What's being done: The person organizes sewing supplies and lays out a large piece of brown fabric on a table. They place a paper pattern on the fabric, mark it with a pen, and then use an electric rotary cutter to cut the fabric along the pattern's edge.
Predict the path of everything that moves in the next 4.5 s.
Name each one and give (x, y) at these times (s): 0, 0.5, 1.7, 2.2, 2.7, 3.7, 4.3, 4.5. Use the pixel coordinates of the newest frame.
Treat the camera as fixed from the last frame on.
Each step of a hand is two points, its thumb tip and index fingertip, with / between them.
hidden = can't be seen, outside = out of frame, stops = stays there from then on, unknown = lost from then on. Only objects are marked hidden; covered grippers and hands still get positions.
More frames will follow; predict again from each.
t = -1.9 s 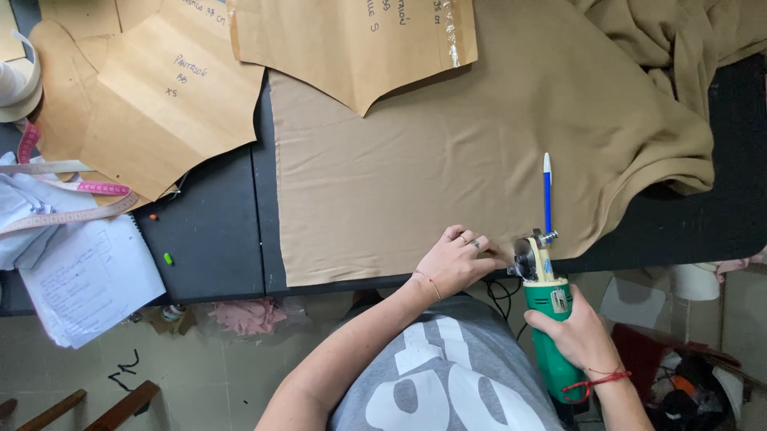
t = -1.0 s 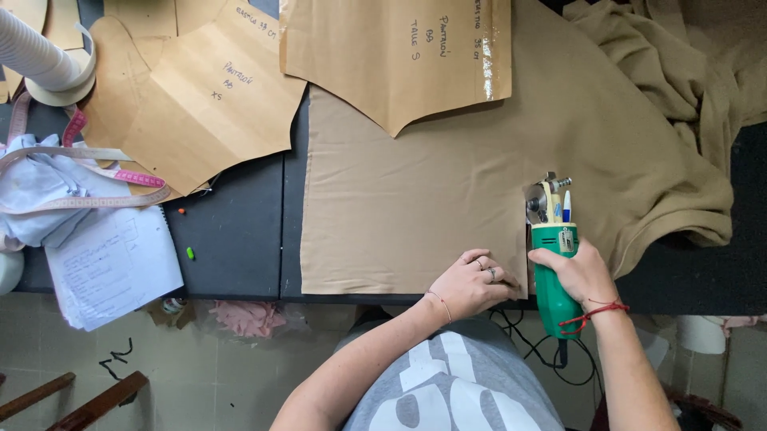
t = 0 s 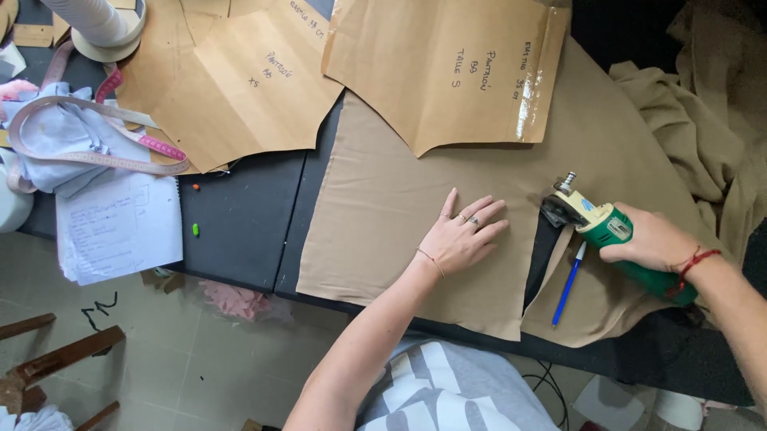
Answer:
green electric rotary cutter: (609, 230) (593, 206) (521, 164) (515, 133) (471, 135) (377, 134) (519, 246) (576, 333)
large brown fabric: (575, 180) (573, 175) (577, 185) (582, 192) (573, 183) (548, 142) (570, 133) (570, 133)
cut brown fabric panel: hidden hidden hidden hidden hidden (398, 242) (412, 238) (414, 238)
left hand: (495, 243)/(502, 224) (492, 238)/(501, 225) (487, 244)/(497, 225) (480, 249)/(491, 230) (375, 182)/(386, 176) (377, 194)/(379, 180) (374, 193)/(378, 183) (406, 234)/(416, 226)
right hand: (602, 255)/(602, 220) (594, 233)/(583, 199) (514, 185)/(522, 168) (526, 157)/(512, 131) (481, 159)/(470, 140) (384, 164)/(386, 135) (523, 278)/(507, 229) (589, 370)/(569, 322)

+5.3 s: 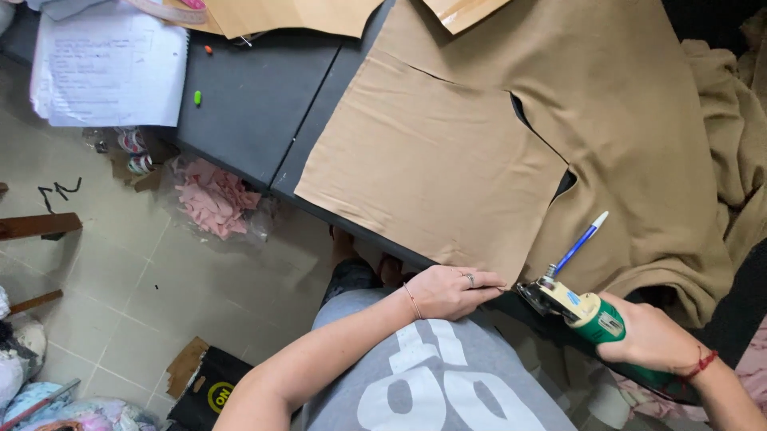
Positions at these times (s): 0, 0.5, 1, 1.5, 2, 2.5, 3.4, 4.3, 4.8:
green electric rotary cutter: (593, 317) (579, 292) (553, 272) (502, 248) (459, 243) (450, 281) (415, 219) (360, 154) (304, 180)
cut brown fabric panel: (437, 168) (438, 166) (437, 161) (436, 153) (428, 154) (429, 154) (434, 151) (447, 139) (434, 144)
brown fabric scrap strip: hidden hidden hidden hidden hidden hidden hidden (320, 178) (352, 196)
left hand: (480, 296)/(500, 292) (480, 300)/(503, 292) (478, 297)/(505, 293) (480, 296)/(505, 290) (447, 312)/(453, 311) (365, 233)/(375, 232) (372, 229)/(372, 229) (310, 161)/(293, 151) (269, 125)/(293, 112)
right hand: (604, 352)/(587, 311) (585, 324)/(580, 288) (560, 304)/(552, 266) (510, 279)/(499, 240) (466, 274)/(461, 238) (431, 304)/(454, 272) (389, 235)/(423, 216) (332, 178)/(368, 158) (276, 167)/(311, 187)

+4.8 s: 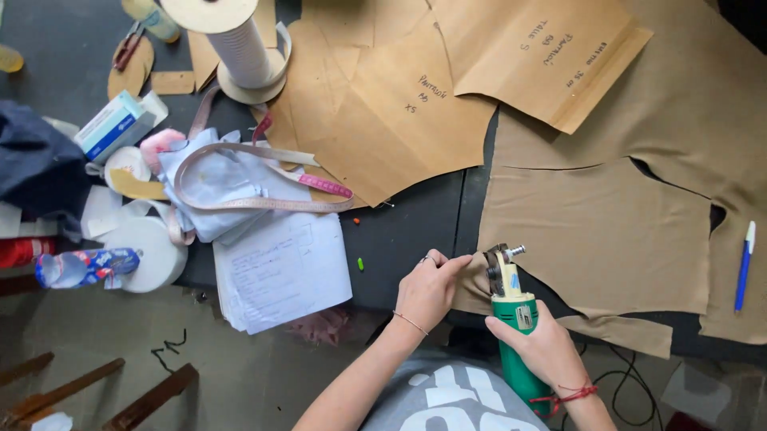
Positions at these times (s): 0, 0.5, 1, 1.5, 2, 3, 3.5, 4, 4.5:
green electric rotary cutter: (515, 321) (503, 297) (507, 257) (509, 237) (499, 294) outside outside outside hidden
blue pen with white cap: (744, 267) (744, 267) (744, 267) (744, 267) (744, 267) (744, 267) (744, 267) (744, 267) (728, 223)
cut brown fabric panel: (599, 233) (599, 233) (599, 233) (599, 233) (599, 233) (624, 246) (668, 244) (608, 233) (588, 234)
brown fabric scrap strip: (575, 326) (576, 320) (582, 324) (529, 318) (407, 357) hidden hidden hidden hidden
left hand: (450, 277)/(468, 259) (447, 280)/(467, 269) (440, 291)/(455, 283) (436, 300)/(449, 292) (322, 374)/(326, 372) (535, 250)/(507, 229) (619, 248)/(631, 229) (730, 290)/(708, 277) (550, 249)/(528, 243)
right hand: (490, 320)/(516, 322) (468, 279)/(504, 282) (472, 240)/(503, 246) (473, 220)/(503, 225) (487, 295)/(492, 290) outside outside (744, 274)/(752, 282) (719, 243)/(717, 240)

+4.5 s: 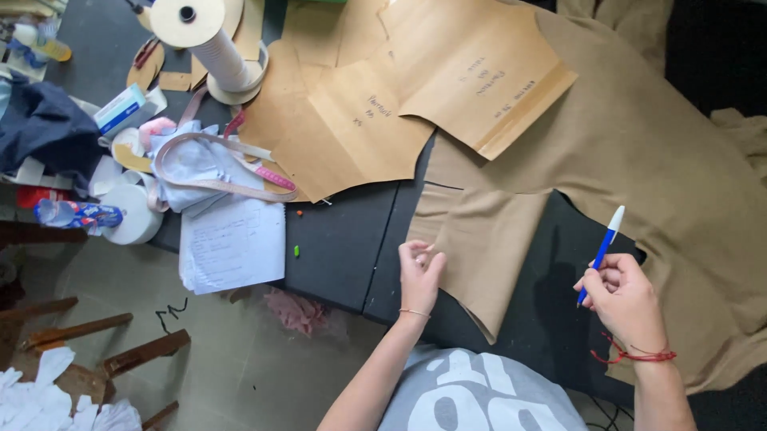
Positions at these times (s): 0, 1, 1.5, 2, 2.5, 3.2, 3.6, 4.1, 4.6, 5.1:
blue pen with white cap: (600, 255) (541, 237) (465, 199) (507, 221) (549, 290) (581, 307) (593, 302) (510, 353) (490, 340) (447, 254)
cut brown fabric panel: (482, 249) (452, 237) stops
roll of masking tape: hidden hidden (323, 183) (320, 187) (438, 311) (465, 325) (477, 318) (457, 276) (423, 272) (341, 221)
left hand: (441, 256)/(426, 249) (322, 215)/(309, 198) (279, 163)/(284, 157) (315, 203)/(315, 205) (424, 304)/(422, 312) (455, 318)/(447, 326) (464, 312)/(461, 320) (449, 289)/(452, 295) (452, 279)/(449, 280) (359, 232)/(363, 213)
right hand: (591, 273)/(592, 270) (525, 269)/(529, 255) (447, 232)/(455, 228) (473, 249)/(473, 249) (430, 287)/(450, 320) (452, 300)/(474, 335) (470, 288)/(488, 327) (468, 290)/(463, 279) (464, 275)/(461, 284) (463, 240)/(461, 238)

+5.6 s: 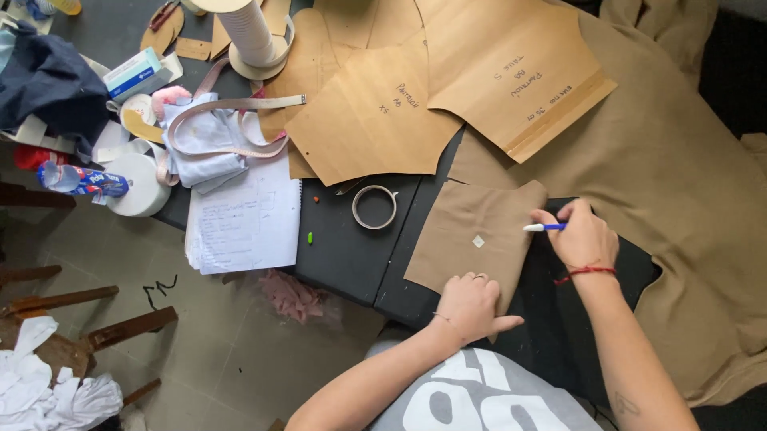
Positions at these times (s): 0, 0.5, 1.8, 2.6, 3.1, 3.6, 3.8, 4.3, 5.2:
blue pen with white cap: (546, 227) (540, 204) (499, 277) (504, 264) (504, 264) (504, 264) (504, 264) (504, 264) (578, 289)
cut brown fabric panel: (476, 242) (440, 222) (261, 201) stops
paper pattern marked Talle S: (513, 72) (513, 72) (513, 72) (666, 264) outside outside outside hidden hidden
left hand: (520, 322)/(486, 299) (373, 300)/(372, 289) (490, 170)/(492, 138) (603, 360)/(609, 356) outside outside outside outside (477, 212)/(475, 187)
right hand: (533, 211)/(564, 219) (459, 203)/(477, 220) (508, 301)/(513, 295) (664, 416)/(655, 407) outside outside outside outside (579, 315)/(582, 315)

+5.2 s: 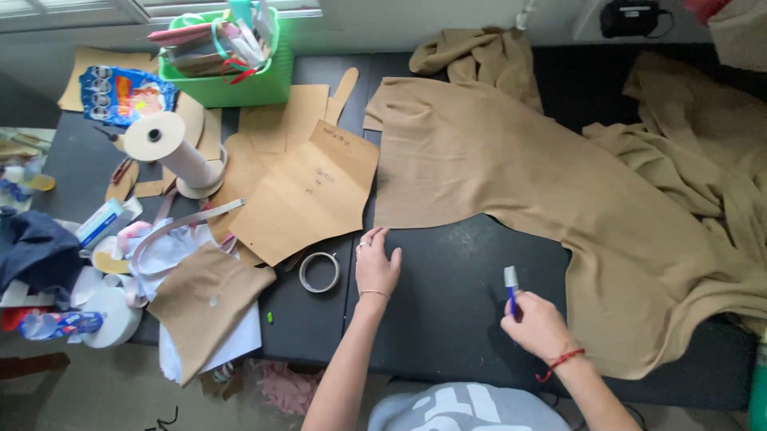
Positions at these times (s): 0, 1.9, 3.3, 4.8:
blue pen with white cap: (512, 293) hidden (480, 243) (467, 163)
large brown fabric: (551, 180) (539, 151) (473, 172) (473, 172)
paper pattern marked XS: (309, 194) (309, 194) (309, 194) (441, 237)
left hand: (397, 252)/(388, 232) (418, 128)/(417, 104) (361, 309)/(350, 309) (366, 265)/(365, 264)

